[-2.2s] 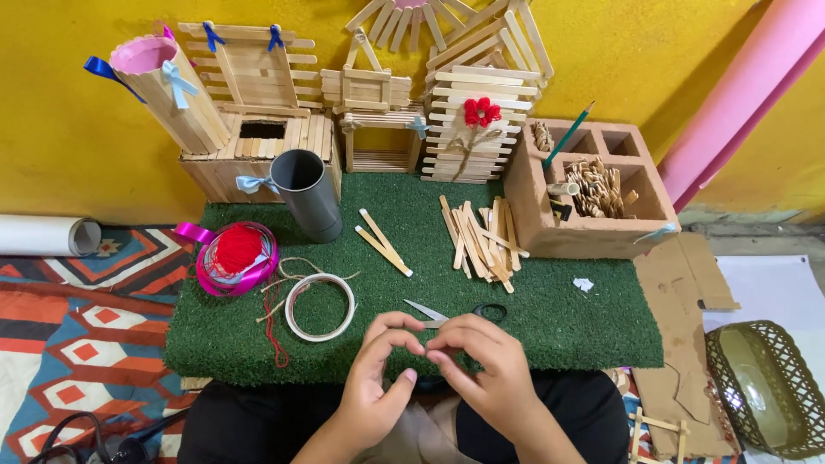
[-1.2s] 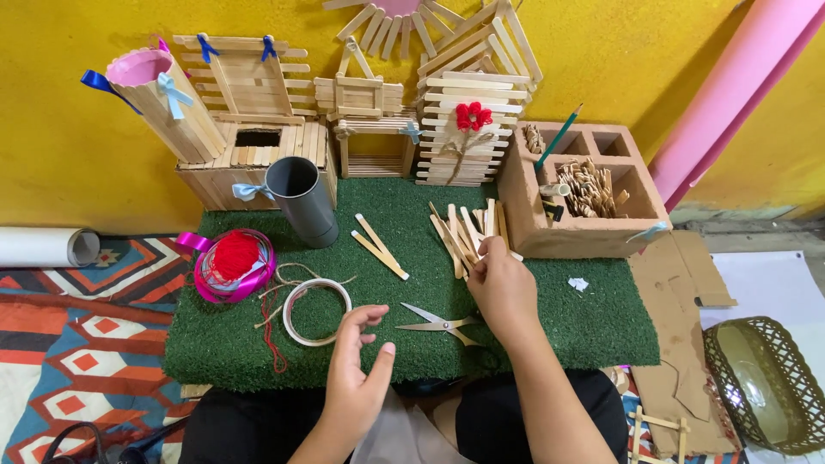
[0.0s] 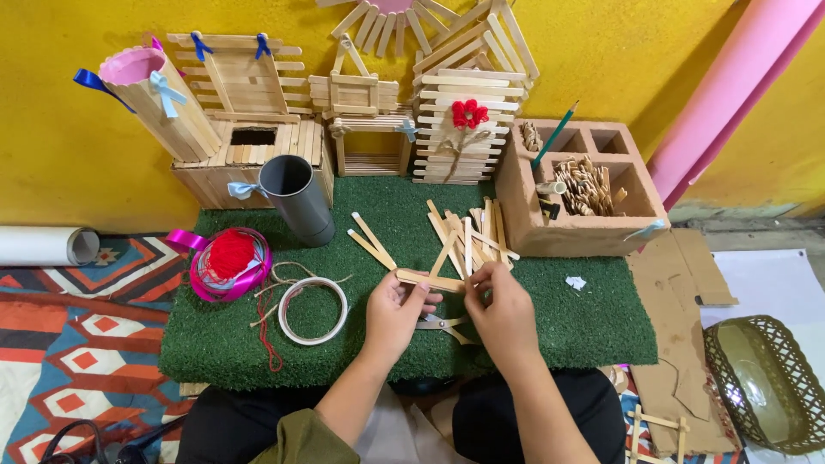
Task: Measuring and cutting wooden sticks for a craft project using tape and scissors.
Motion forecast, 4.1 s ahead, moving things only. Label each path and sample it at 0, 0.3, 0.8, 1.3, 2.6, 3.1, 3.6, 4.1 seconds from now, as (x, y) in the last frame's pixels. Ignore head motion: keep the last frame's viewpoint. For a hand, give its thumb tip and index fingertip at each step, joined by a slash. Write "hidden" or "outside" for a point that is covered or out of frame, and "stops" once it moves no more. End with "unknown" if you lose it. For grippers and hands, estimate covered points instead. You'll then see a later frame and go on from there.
wooden craft stick: (428, 280) (421, 278) (423, 284) (429, 283) (406, 296) (407, 320) (413, 340) (412, 339)
wooden craft stick: hidden hidden (425, 279) (450, 258) (458, 256) stops
left hand: (423, 284)/(426, 277) (408, 279)/(410, 273) (412, 283)/(411, 280) (418, 275)/(419, 282) (415, 293)/(425, 287) (424, 320)/(429, 306) (440, 335)/(445, 319) (425, 335)/(433, 319)
right hand: (471, 286)/(477, 282) (486, 274)/(505, 270) (491, 269)/(489, 269) (468, 279)/(488, 272) (486, 302)/(492, 290) (465, 315)/(458, 308) (463, 316)/(460, 316) (462, 316)/(460, 301)

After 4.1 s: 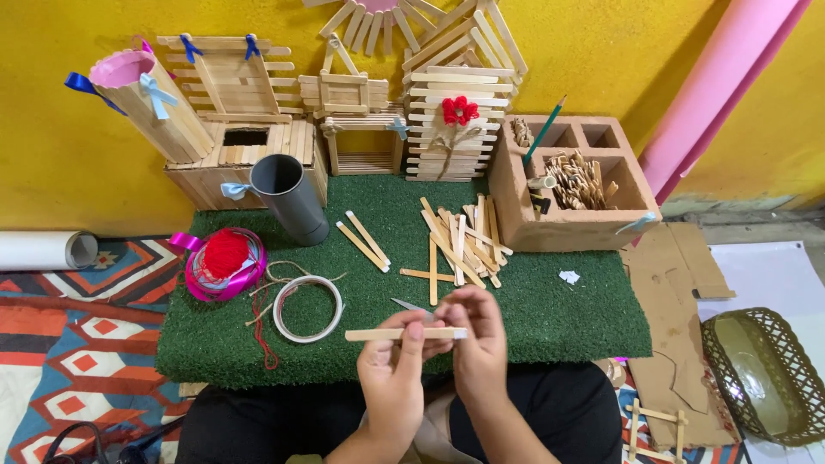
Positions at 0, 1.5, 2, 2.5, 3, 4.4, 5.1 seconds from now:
roll of white tape: (308, 308) (305, 300) (306, 303) (325, 323) (358, 356) (362, 347) (385, 381)
black-handled scissors: (428, 316) (428, 316) (435, 322) (442, 328) (421, 349) (424, 322) (406, 309)
wooden craft stick: (405, 334) (507, 300) stops
left hand: (417, 329)/(425, 313) (345, 323)/(337, 287) (326, 330)/(336, 300) (335, 330)/(313, 271) (367, 357)/(376, 320) (360, 373)/(369, 337) (392, 384)/(399, 334)
right hand: (455, 310)/(453, 295) (547, 300)/(544, 292) (463, 343)/(447, 317) (477, 358)/(461, 326) (430, 407)/(435, 350) (428, 380)/(439, 326) (399, 351)/(400, 337)

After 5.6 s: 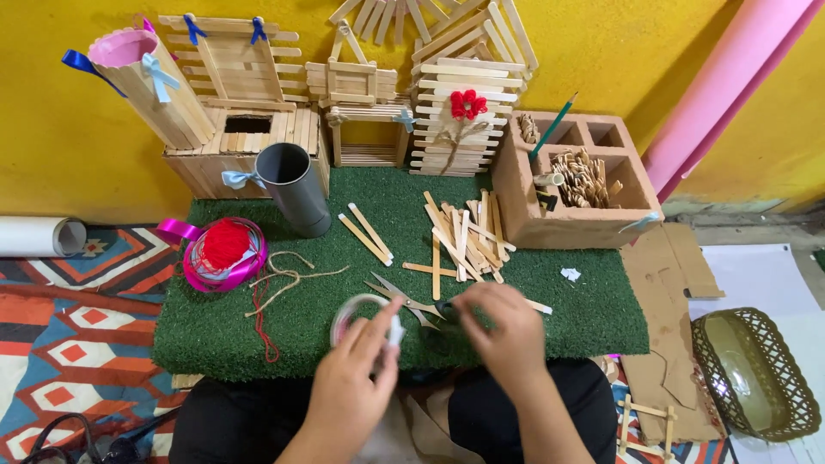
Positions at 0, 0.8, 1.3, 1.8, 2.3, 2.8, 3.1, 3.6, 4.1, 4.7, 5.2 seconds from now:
roll of white tape: (366, 329) (317, 304) (317, 304) (317, 304) (317, 304) (317, 304) (317, 304) (317, 304) (310, 298) (333, 313) (355, 328)
black-handled scissors: (412, 304) (412, 304) (412, 304) (412, 304) (412, 304) (412, 304) (412, 304) (412, 304) (412, 304) (412, 304) (431, 320)
wooden craft stick: (518, 300) (431, 344) (425, 343) (427, 343) (427, 376) (428, 413) (439, 420) (391, 323) (367, 255) (372, 236) (372, 236)
left hand: (390, 351)/(398, 294) (427, 333)/(429, 336) (427, 366)/(429, 358) (422, 364)/(429, 345) (426, 363)/(433, 351) (438, 396)/(441, 411) (444, 420)/(444, 431) (384, 314)/(391, 300) (339, 321)/(348, 288) (341, 324)/(318, 269) (355, 331)/(357, 299)
right hand: (462, 310)/(459, 304) (437, 346)/(440, 325) (435, 342)/(435, 342) (432, 341)/(434, 342) (436, 338)/(436, 336) (438, 375)/(420, 344) (444, 386)/(444, 393) (419, 361)/(416, 356) (404, 263)/(402, 261) (414, 259)/(412, 252) (465, 350)/(448, 316)

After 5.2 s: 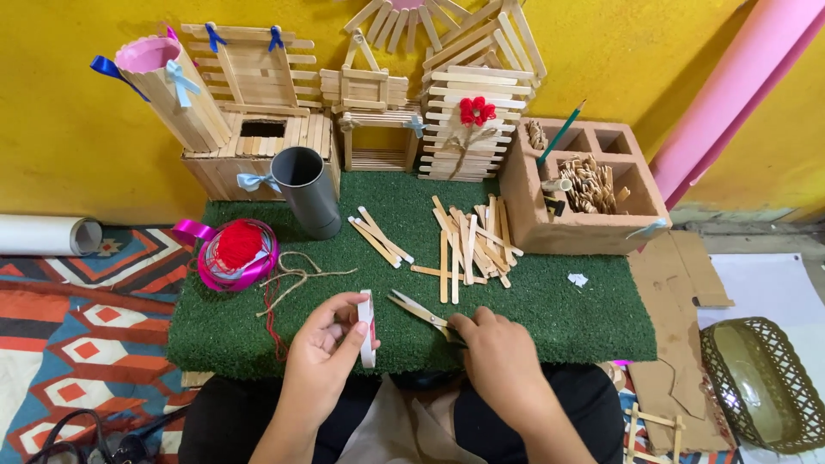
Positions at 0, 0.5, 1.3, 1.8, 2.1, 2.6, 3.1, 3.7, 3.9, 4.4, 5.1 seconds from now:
roll of white tape: (366, 329) (382, 347) (401, 374) (391, 368) (352, 341) (408, 353) (337, 315) (318, 304) stops
black-handled scissors: (440, 324) (444, 350) (450, 363) (435, 356) (431, 315) (409, 310) stops
wooden craft stick: (443, 268) (443, 268) (443, 268) (443, 268) (443, 268) (443, 268) (443, 268) (433, 263) (396, 309) (423, 361) (426, 361)
left hand: (366, 332)/(368, 300) (383, 355)/(389, 320) (402, 382)/(414, 350) (381, 390)/(398, 352) (354, 358)/(351, 311) (410, 373)/(418, 331) (365, 340)/(337, 281) (371, 323)/(361, 284) (393, 326)/(384, 295) (421, 372)/(425, 362) (424, 372)/(427, 364)
right hand: (473, 353)/(457, 320) (465, 403)/(454, 350) (474, 413)/(454, 368) (476, 404)/(444, 349) (437, 348)/(447, 328) (419, 339)/(422, 331) (462, 293)/(466, 289) (459, 302)/(463, 275) (436, 346)/(438, 315) (428, 333)/(426, 333) (431, 335)/(430, 338)

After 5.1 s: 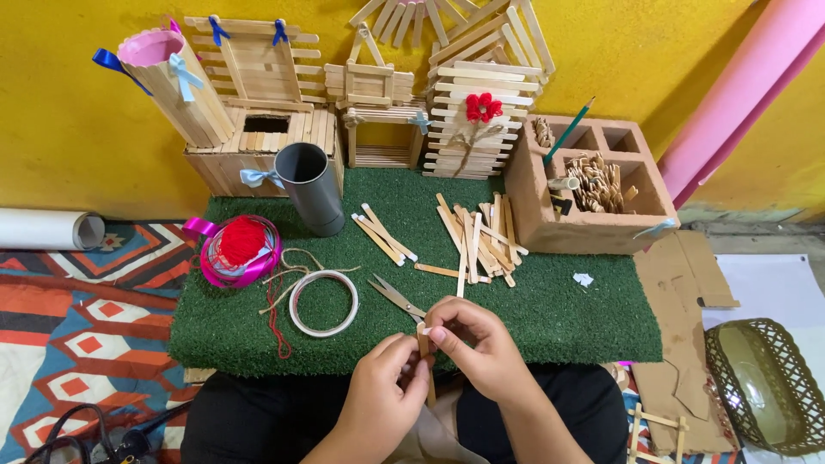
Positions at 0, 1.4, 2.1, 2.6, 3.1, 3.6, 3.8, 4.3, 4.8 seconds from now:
roll of white tape: (324, 303) (324, 303) (316, 293) (338, 299) (352, 315) (379, 335) (386, 344) (384, 337) (350, 340)
black-handled scissors: (412, 309) (412, 309) (412, 309) (411, 308) (431, 333) (432, 342) (425, 347) (418, 345) (400, 314)
wooden craft stick: (427, 361) (399, 331) (431, 267) stops
left hand: (424, 372)/(428, 364) (403, 341)/(409, 317) (340, 316)/(347, 285) (346, 318)/(345, 301) (353, 327)/(350, 297) (382, 345)/(385, 314) (387, 361)/(396, 329) (386, 363)/(392, 343) (352, 356)/(348, 321)
right hand: (431, 334)/(431, 337) (424, 363)/(419, 357) (449, 288)/(448, 280) (438, 338)/(435, 313) (467, 365)/(451, 336) (449, 404)/(450, 351) (449, 402)/(440, 349) (470, 366)/(438, 345) (413, 353)/(420, 332)

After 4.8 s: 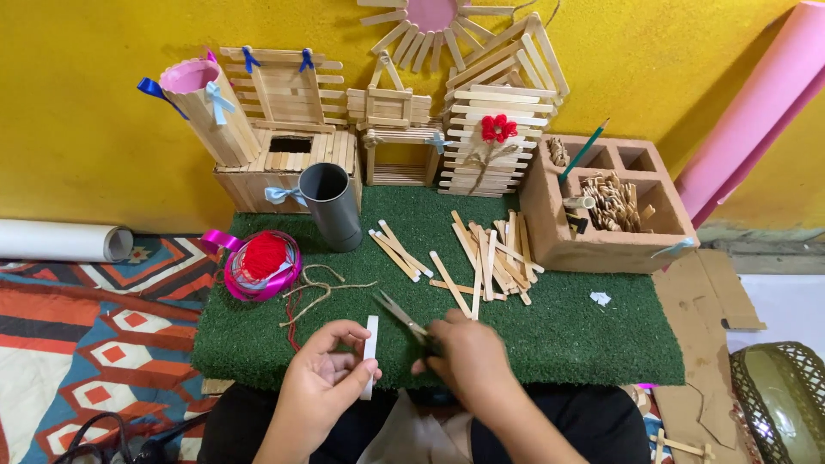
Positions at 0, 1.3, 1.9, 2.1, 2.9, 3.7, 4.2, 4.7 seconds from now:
roll of white tape: (369, 356) (342, 320) (345, 318) (345, 318) (345, 318) (345, 318) (336, 310) (330, 303)
black-handled scissors: (418, 331) (402, 324) stops
wooden craft stick: (450, 284) (450, 285) (385, 326) (394, 325) (418, 323) (397, 317) (397, 257) (400, 254)
left hand: (370, 372)/(367, 337) (372, 342)/(378, 304) (415, 345)/(420, 334) (421, 350)/(426, 341) (434, 363)/(437, 357) (419, 349)/(420, 343) (359, 343)/(367, 298) (344, 335)/(348, 308)
right hand: (429, 370)/(436, 350) (471, 326)/(475, 313) (447, 357)/(454, 353) (445, 359)/(451, 366) (441, 368)/(453, 366) (427, 355)/(430, 348) (418, 286)/(416, 282) (411, 285)/(414, 279)

